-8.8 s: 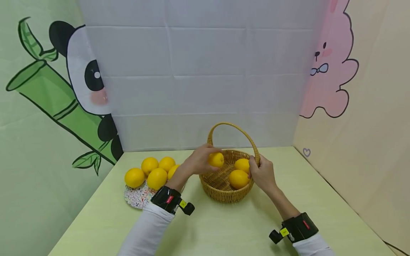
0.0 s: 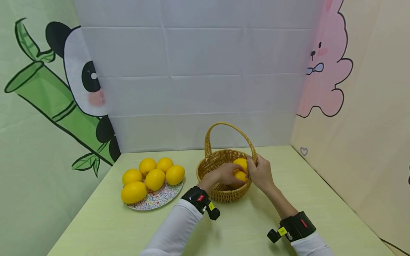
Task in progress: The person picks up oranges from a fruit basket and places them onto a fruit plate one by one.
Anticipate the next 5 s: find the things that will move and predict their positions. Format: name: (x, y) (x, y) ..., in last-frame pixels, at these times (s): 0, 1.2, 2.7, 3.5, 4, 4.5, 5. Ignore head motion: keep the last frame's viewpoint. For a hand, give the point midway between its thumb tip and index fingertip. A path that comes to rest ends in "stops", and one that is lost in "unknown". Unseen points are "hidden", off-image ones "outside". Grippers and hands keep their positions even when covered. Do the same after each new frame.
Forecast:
yellow-orange citrus fruit: (237, 178) (231, 172) (191, 169) (166, 177) (172, 181) (172, 185) (171, 185)
left hand: (239, 177) (230, 171) (191, 169) (168, 177) (175, 180) stops

